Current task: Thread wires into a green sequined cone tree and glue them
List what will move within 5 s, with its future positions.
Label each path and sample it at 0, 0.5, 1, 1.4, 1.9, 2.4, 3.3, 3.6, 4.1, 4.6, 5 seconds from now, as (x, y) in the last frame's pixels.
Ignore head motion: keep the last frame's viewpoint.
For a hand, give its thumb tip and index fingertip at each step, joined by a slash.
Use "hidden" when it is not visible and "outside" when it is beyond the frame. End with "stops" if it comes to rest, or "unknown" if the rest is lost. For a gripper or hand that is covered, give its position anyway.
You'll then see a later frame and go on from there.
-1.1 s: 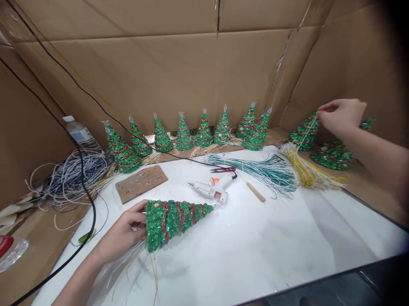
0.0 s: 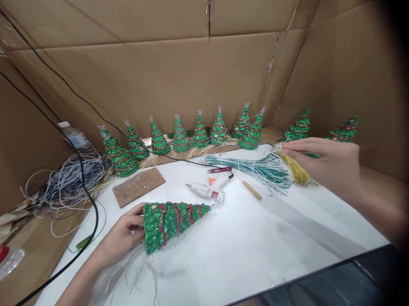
yellow and white wire pair: (270, 152) (264, 157) (242, 158) (236, 163) (238, 164) (238, 164) (241, 162) (243, 161) (229, 160) (199, 172) (186, 191)
left hand: (150, 230)/(155, 237) (148, 231)/(155, 237) (148, 232)/(154, 239) (150, 230)/(158, 235) (151, 230)/(156, 235) (153, 233)/(156, 234) (152, 246)/(151, 201) (152, 233)/(146, 193) (148, 224)/(148, 196) (148, 224)/(149, 199) (149, 225)/(150, 199)
right hand: (287, 148)/(284, 150) (287, 152)/(283, 156) (259, 154)/(254, 156) (251, 162)/(246, 163) (252, 162)/(248, 165) (253, 161)/(251, 164) (256, 157)/(255, 160) (258, 156)/(256, 159) (264, 150)/(268, 153) (242, 154)/(245, 158) (222, 173)/(227, 174)

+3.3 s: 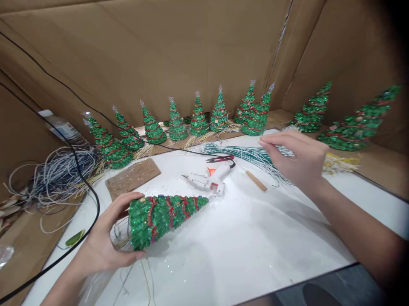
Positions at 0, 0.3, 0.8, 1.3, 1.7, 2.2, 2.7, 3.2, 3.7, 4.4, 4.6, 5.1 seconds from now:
yellow and white wire pair: (243, 148) (246, 147) (229, 146) (192, 162) (177, 184) (174, 201) (164, 199) (170, 199) (177, 213) (180, 221) (181, 223) (175, 205)
left hand: (143, 244)/(140, 196) (142, 231)/(135, 187) (135, 222)/(138, 190) (136, 222)/(140, 193) (137, 222)/(140, 193) (138, 224)/(141, 192) (137, 225)/(140, 193) (135, 229)/(141, 194) stops
right hand: (263, 142)/(261, 145) (265, 140)/(263, 144) (274, 132)/(278, 136) (245, 137)/(249, 143) (220, 162)/(227, 163) (207, 202)/(200, 192) (196, 191)/(194, 198) (208, 192)/(194, 193) (214, 204)/(205, 207) (216, 208)/(210, 215) (217, 212)/(209, 218) (206, 194)/(199, 198)

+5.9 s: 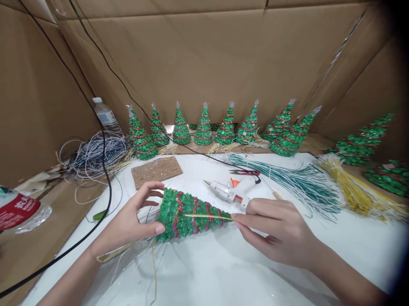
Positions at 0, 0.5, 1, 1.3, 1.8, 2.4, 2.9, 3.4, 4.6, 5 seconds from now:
yellow and white wire pair: (208, 217) (203, 217) (191, 219) (211, 221) (195, 226) (195, 226) (199, 223) (187, 225) (183, 222) hidden
left hand: (164, 223)/(163, 190) (166, 228)/(167, 214) (165, 233)/(175, 219) (164, 236)/(169, 222) (164, 240)/(162, 228) (163, 236)/(158, 230) (160, 241)/(158, 225) (164, 240)/(160, 232) (169, 237)/(181, 226) (170, 237)/(180, 230)
right hand: (243, 218)/(237, 224) (233, 218)/(226, 225) (202, 220)/(198, 221) (225, 222)/(218, 220) (213, 227)/(207, 230) (209, 232)/(206, 232) (220, 220)/(217, 226) (202, 228)/(204, 235) (188, 223)/(192, 222) (179, 226)/(179, 197)

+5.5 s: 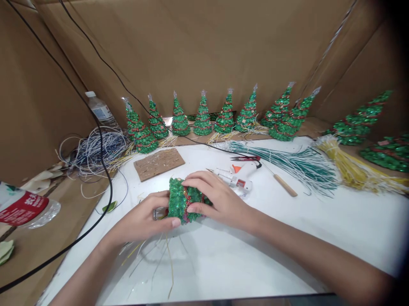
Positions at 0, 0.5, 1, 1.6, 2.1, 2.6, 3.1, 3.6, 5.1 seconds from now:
white hot glue gun: (236, 179) (236, 179) (236, 179) (236, 179) (236, 179) (236, 179) (236, 179) (236, 179) (245, 177)
left hand: (179, 221)/(187, 219) (178, 206)/(187, 207) (190, 213)/(185, 214) (189, 211)/(183, 214) (169, 208)/(176, 213) (188, 209)/(184, 218) (190, 212)/(184, 220) (190, 211)/(181, 223) (189, 212)/(183, 220)
right hand: (186, 209)/(182, 186) (193, 209)/(183, 186) (189, 210)/(183, 187) (193, 205)/(184, 188) (192, 205)/(182, 188) (191, 205)/(182, 188) (192, 205)/(182, 188) (192, 204)/(182, 188) (254, 165)/(243, 159)

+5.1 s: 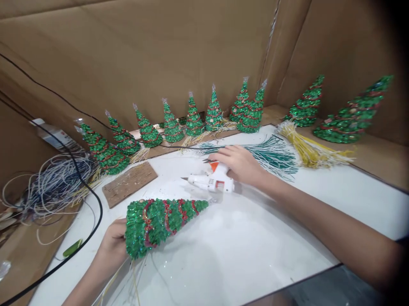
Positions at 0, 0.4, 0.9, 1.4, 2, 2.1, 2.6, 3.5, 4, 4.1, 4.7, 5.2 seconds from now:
white hot glue gun: (214, 179) (217, 216) (205, 225) (205, 224) (207, 224) (208, 225) (208, 227) (207, 244) (209, 242) (209, 242) (211, 235) (222, 191)
right hand: (220, 167)/(209, 162) (210, 181)/(211, 181) (207, 190)/(204, 191) (214, 191)/(203, 192) (215, 191)/(204, 191) (215, 191)/(204, 191) (215, 191)/(204, 192) (209, 191)/(207, 195) (210, 190)/(209, 195) (212, 190)/(210, 195) (216, 188)/(211, 194) (214, 171)/(215, 165)

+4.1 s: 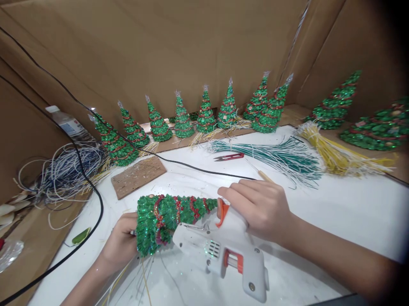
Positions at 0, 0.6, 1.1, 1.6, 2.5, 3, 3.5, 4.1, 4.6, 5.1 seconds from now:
white hot glue gun: (224, 247) (226, 240) (239, 193) (226, 178) stops
yellow and white wire pair: hidden hidden hidden hidden hidden hidden (317, 117) (331, 99) (331, 89) (200, 180)
right hand: (232, 192)/(227, 197) (236, 190)/(228, 195) (232, 171)/(232, 164) (241, 169)/(224, 156) (241, 169)/(224, 162) unknown

